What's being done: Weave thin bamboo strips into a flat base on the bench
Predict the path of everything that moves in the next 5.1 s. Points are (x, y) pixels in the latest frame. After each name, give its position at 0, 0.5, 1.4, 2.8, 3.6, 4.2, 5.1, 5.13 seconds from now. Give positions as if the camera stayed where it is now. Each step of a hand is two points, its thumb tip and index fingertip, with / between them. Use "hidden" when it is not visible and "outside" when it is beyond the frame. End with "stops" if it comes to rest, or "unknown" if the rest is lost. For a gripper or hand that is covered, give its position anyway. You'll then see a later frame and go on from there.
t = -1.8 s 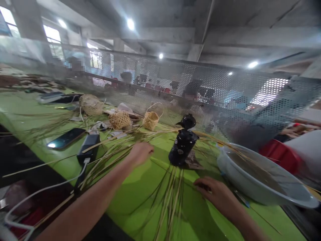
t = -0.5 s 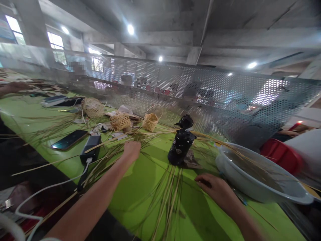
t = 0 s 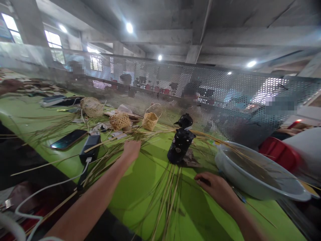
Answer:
thin bamboo strip: hidden hidden (147, 138) (129, 144) (185, 167) (262, 223) outside outside
left hand: (141, 150)/(139, 145) (142, 148)/(140, 145) (157, 138)/(156, 137) (135, 147)/(130, 148) (171, 166)/(167, 161) (172, 213)/(176, 211) (159, 209)/(175, 208) (159, 209)/(175, 207)
right hand: (198, 180)/(195, 181) (198, 180)/(195, 181) (198, 180)/(194, 180) (198, 181)/(194, 181) (207, 171)/(206, 155) (264, 221)/(237, 206) outside outside

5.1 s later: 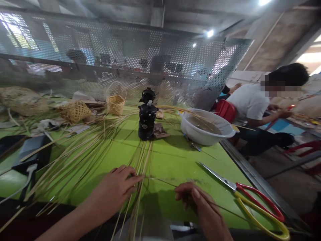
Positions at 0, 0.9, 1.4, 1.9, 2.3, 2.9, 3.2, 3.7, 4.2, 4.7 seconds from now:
thin bamboo strip: (196, 193) (196, 196) (195, 195) (195, 194) (181, 164) (165, 166) (154, 174) (151, 176) (148, 179) (147, 179)
left hand: (129, 186)/(144, 179) (130, 183)/(145, 177) (131, 183)/(144, 176) (133, 183)/(146, 176) (136, 176)/(146, 169) (140, 155)/(147, 152) (141, 156)/(148, 152) (141, 158)/(148, 155) (137, 164)/(145, 161) (137, 165)/(146, 162)
right hand: (192, 189)/(178, 192) (194, 191)/(180, 195) (195, 191)/(180, 195) (195, 191)/(181, 190) (179, 163)/(167, 161) (162, 165)/(150, 159) (161, 166)/(150, 160) stops

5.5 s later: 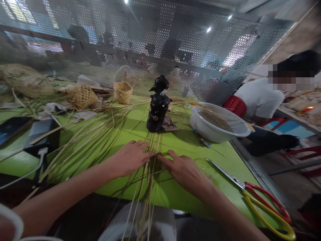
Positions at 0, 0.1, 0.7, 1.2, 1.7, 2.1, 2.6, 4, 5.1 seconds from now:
thin bamboo strip: (153, 173) (153, 173) (153, 173) (151, 179) (148, 182) hidden hidden (124, 225) (132, 206)
left hand: (148, 159)/(156, 153) (149, 158)/(156, 153) (146, 157)/(155, 153) (148, 164)/(155, 158) (147, 166)/(152, 161) (146, 184)/(154, 178) (140, 186)/(146, 183) (140, 181)/(152, 174) (145, 176)/(154, 168)
right hand: (169, 164)/(158, 156) (168, 164)/(157, 156) (167, 165)/(159, 158) (169, 170)/(157, 162) (168, 172)/(159, 164) (167, 175)/(157, 165) (167, 175)/(156, 165) (150, 202)/(142, 197) (155, 191)/(148, 191)

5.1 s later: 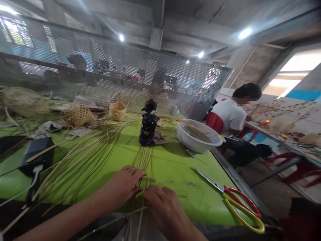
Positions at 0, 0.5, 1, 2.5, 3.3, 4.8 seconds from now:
brown rag: (159, 139) (159, 139) (159, 139) (158, 138) (166, 129) (166, 129)
thin bamboo strip: (128, 214) (131, 214) outside (135, 180) stops
left hand: (139, 187)/(147, 178) (146, 186)/(152, 183) (146, 183)/(152, 180) (144, 181)/(153, 178) (143, 183)/(153, 176) (139, 182)/(156, 175)
right hand: (148, 199)/(142, 199) (152, 201)/(147, 192) (163, 221)/(159, 224) (164, 142)/(161, 141) (161, 146)/(156, 146) (149, 155)/(149, 147)

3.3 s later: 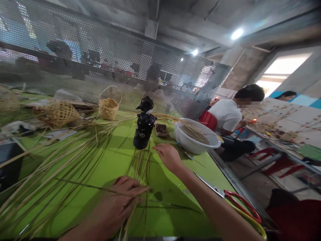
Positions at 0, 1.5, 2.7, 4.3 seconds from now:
left hand: (139, 198)/(151, 189) (134, 197)/(154, 187) (140, 180)/(148, 173) (142, 180)/(150, 175)
right hand: (158, 150)/(153, 149) (145, 161)/(145, 151) (148, 159)/(145, 152) (240, 210)/(224, 190)

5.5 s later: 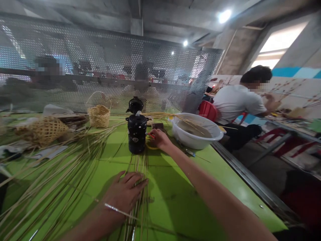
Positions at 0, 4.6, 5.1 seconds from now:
scissors with red and yellow handles: (150, 139) (150, 147) (150, 147)
right hand: (151, 140)/(150, 135) (163, 162)/(162, 164) (160, 172)/(159, 173)

